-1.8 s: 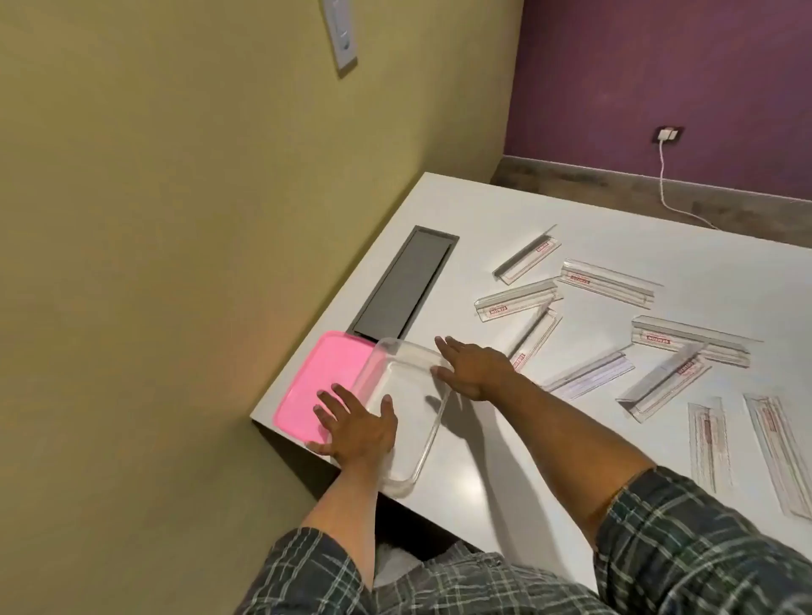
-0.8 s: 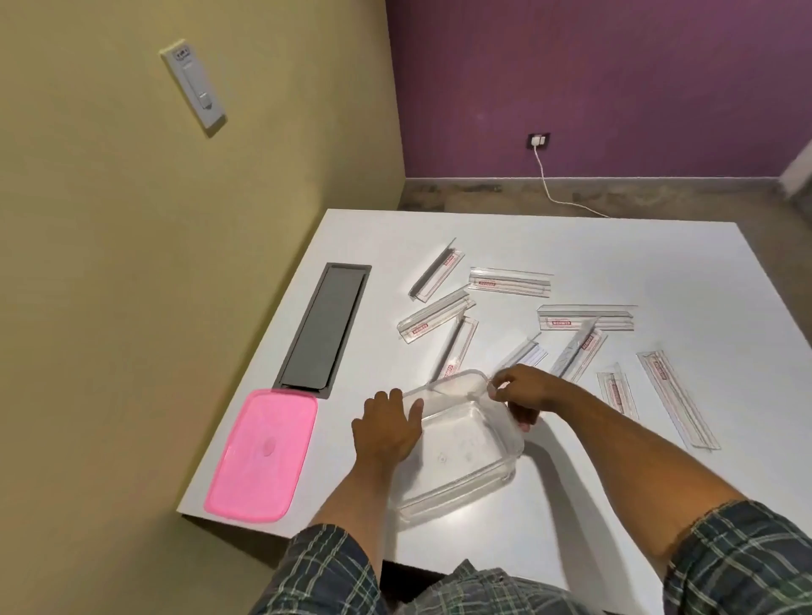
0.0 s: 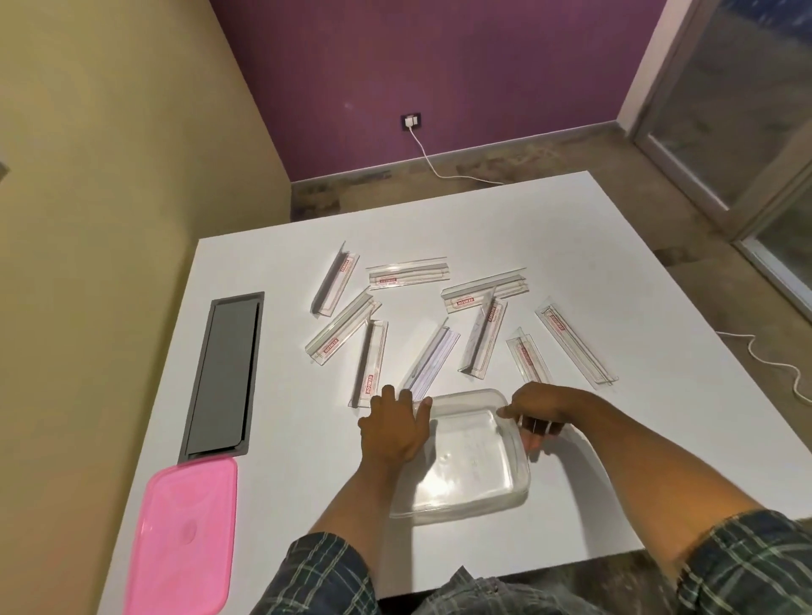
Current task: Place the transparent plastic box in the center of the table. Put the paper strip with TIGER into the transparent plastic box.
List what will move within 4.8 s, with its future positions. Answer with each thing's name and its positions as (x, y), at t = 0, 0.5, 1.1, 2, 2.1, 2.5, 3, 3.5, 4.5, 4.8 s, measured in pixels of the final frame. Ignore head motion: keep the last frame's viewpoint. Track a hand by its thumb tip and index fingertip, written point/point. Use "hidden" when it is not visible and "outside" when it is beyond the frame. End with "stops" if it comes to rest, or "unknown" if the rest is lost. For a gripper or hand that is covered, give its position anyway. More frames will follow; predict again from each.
TIGER paper strip in clear holder: (483, 336) (483, 336) (481, 329) (493, 325) (498, 329) (478, 370) (457, 418) (445, 433) stops
left hand: (424, 402)/(407, 405) (458, 377)/(446, 371) (475, 364)/(469, 350) (493, 373)/(487, 308) (481, 378)/(481, 310) (415, 377)/(424, 345) (410, 456)/(393, 425) (393, 442)/(394, 429) (376, 455)/(385, 448) (414, 417)/(402, 417)
right hand: (502, 412)/(522, 428) (497, 353)/(501, 365) (481, 318)/(490, 325) (512, 317)/(509, 325) (510, 322)/(504, 325) (473, 352)/(467, 359) (474, 440)/(463, 416) (469, 443)/(463, 421) (487, 449)/(480, 439) (429, 407)/(445, 401)

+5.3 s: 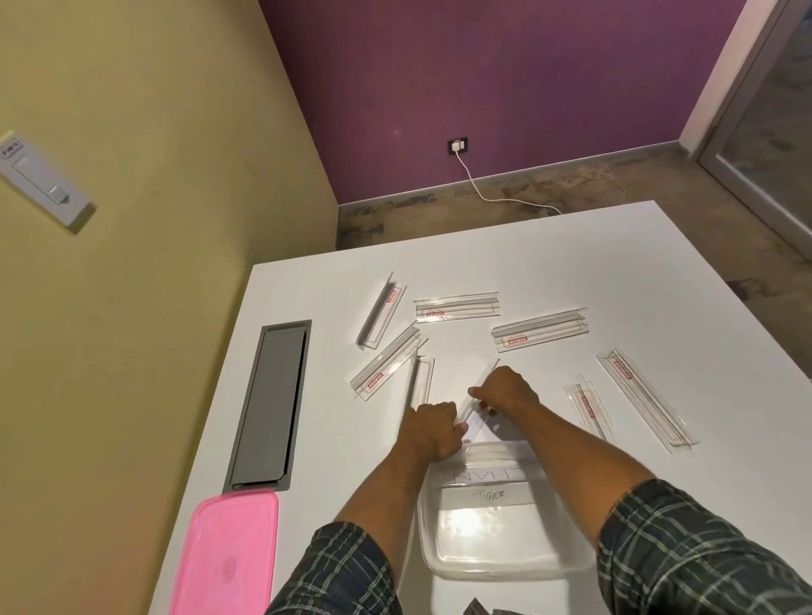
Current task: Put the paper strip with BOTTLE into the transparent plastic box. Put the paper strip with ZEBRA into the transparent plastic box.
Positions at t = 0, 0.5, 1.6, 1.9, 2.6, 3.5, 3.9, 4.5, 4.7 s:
BOTTLE paper strip in clear holder: (475, 403) (471, 386) (502, 449) (491, 483) (499, 527) (494, 536) stops
left hand: (463, 422)/(447, 421) (452, 423)/(464, 394) (439, 474)/(440, 438) (440, 511)/(437, 480) (439, 514)/(444, 499) (469, 536)/(457, 523) (412, 434)/(401, 455) (397, 436)/(393, 415) (403, 434)/(399, 415)
right hand: (469, 393)/(482, 405) (477, 384)/(476, 389) (489, 427)/(506, 449) (541, 526)/(517, 489) (557, 538)/(552, 520) (525, 548)/(532, 514) (445, 437)/(450, 436) (412, 384)/(426, 397) (410, 386)/(415, 401)

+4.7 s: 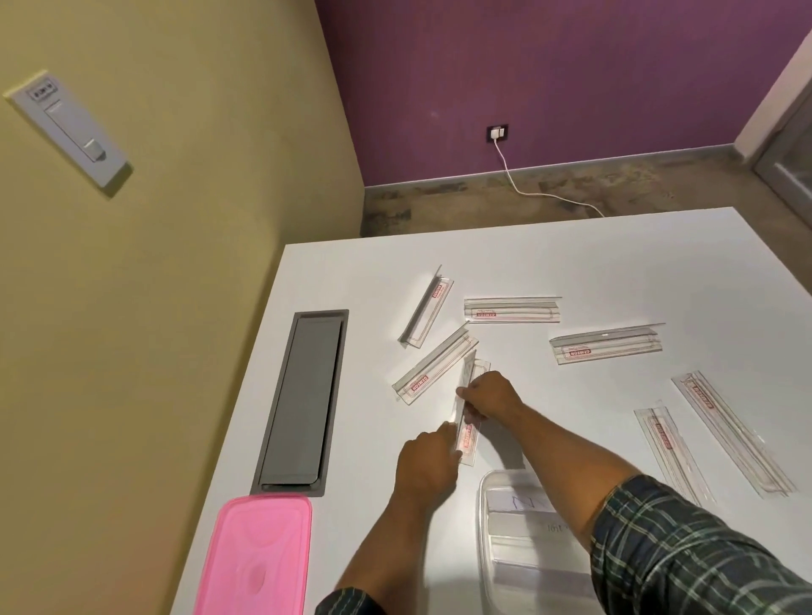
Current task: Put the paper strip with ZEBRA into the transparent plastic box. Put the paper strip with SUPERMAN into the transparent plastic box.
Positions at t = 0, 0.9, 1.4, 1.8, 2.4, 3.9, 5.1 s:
ZEBRA paper strip in clear holder: (469, 408) (544, 389) (611, 485) (641, 524) (596, 521) (543, 505) (535, 500)
left hand: (458, 449)/(451, 426) (546, 459)/(522, 402) (525, 456)/(556, 388) (556, 513)/(558, 462) (543, 544)/(521, 503) (532, 515)/(505, 514) (422, 413)/(407, 371)
right hand: (462, 393)/(469, 412) (552, 379)/(540, 384) (590, 445)/(575, 448) (627, 502)/(603, 499) (655, 585)/(616, 515) (585, 511)/(575, 483) (431, 345)/(435, 367)

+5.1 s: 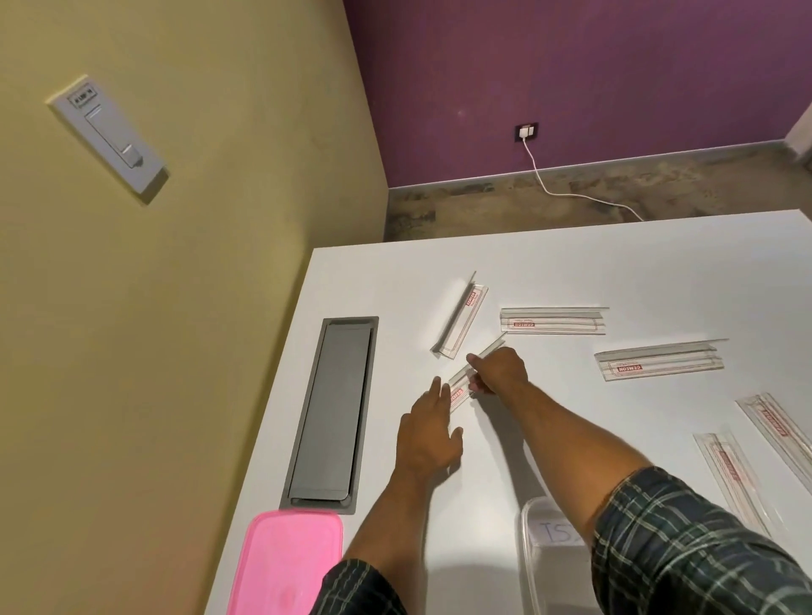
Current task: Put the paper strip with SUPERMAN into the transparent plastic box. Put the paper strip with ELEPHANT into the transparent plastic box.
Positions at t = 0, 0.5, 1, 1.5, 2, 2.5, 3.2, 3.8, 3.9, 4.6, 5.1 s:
SUPERMAN paper strip in clear holder: (469, 374) (477, 372) (510, 407) (606, 464) (634, 536) (608, 576) (591, 592) (604, 597) stops
ELEPHANT paper strip in clear holder: (736, 482) (736, 482) (736, 482) (736, 482) (736, 482) (736, 482) (736, 482) (736, 482) (736, 482) (759, 507) (777, 499)
left hand: (459, 430)/(443, 385) (446, 434)/(455, 401) (473, 423)/(491, 393) (541, 460)/(569, 427) (605, 605)/(593, 548) outside/(572, 572) (560, 607)/(563, 589) (682, 539)/(649, 524) (706, 517)/(683, 496) (731, 512)/(774, 468) (701, 460)/(759, 425)
right hand: (469, 357)/(473, 381) (481, 377)/(479, 382) (536, 400)/(527, 403) (632, 457)/(601, 456) outside/(688, 566) outside/(681, 601) outside/(674, 607) (721, 540)/(726, 547) (756, 520)/(761, 526) outside outside

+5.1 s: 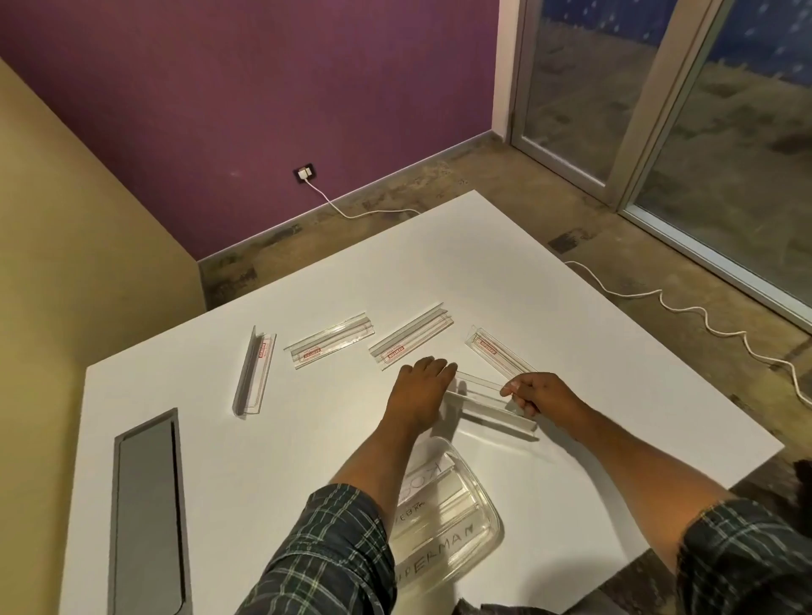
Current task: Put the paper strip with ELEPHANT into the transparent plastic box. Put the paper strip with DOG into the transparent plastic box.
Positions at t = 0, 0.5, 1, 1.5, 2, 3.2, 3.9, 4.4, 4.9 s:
ELEPHANT paper strip in clear holder: (488, 403) (436, 438) (385, 531) (394, 533) (396, 528) hidden hidden (415, 506) (415, 506)
DOG paper strip in clear holder: (499, 356) (499, 356) (499, 356) (499, 356) (499, 356) (499, 356) (522, 369) (482, 408) (410, 491)
left hand: (428, 405)/(450, 362) (390, 439)/(391, 407) (356, 536)/(343, 512) (370, 550)/(355, 516) (333, 543)/(343, 542) (481, 396)/(484, 358) (474, 378)/(488, 336) (437, 437)/(431, 409) (370, 555)/(357, 528)
right hand: (515, 387)/(506, 397) (459, 400)/(455, 393) (437, 498)/(428, 465) (439, 489)/(432, 463) (440, 485)/(435, 474) (541, 374)/(550, 349) (557, 362)/(542, 366) (504, 354)/(505, 379) (441, 509)/(445, 465)

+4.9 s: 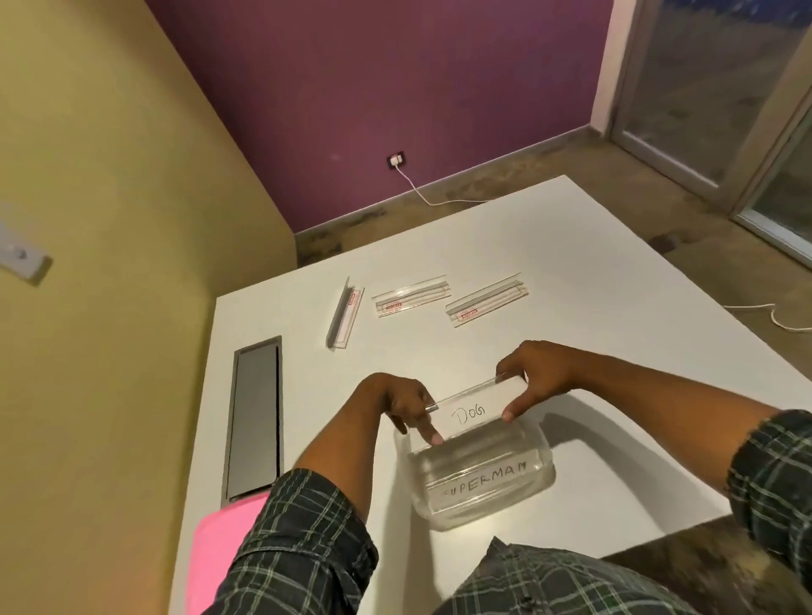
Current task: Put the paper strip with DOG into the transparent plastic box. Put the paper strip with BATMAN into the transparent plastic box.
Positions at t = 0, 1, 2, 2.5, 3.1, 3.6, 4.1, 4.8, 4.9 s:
DOG paper strip in clear holder: (476, 408) (479, 473) (484, 479) stops
BATMAN paper strip in clear holder: (486, 299) (486, 299) (486, 299) (486, 298) (494, 297) (484, 319) (484, 385) (475, 438) (474, 444)
left hand: (436, 450)/(427, 430) (443, 497)/(435, 471) (445, 350)/(438, 360) (460, 315)/(450, 292) (469, 334)/(468, 306) (451, 354)/(477, 305) (431, 389)/(434, 366) (445, 473)/(427, 450) (444, 479)/(428, 457)
right hand: (503, 421)/(509, 393) (514, 469)/(507, 440) (464, 326)/(468, 322) (479, 281)/(487, 304) (492, 298)/(485, 300) (498, 315)/(486, 315) (486, 367)/(474, 379) (491, 446)/(484, 431) (501, 456)/(482, 431)

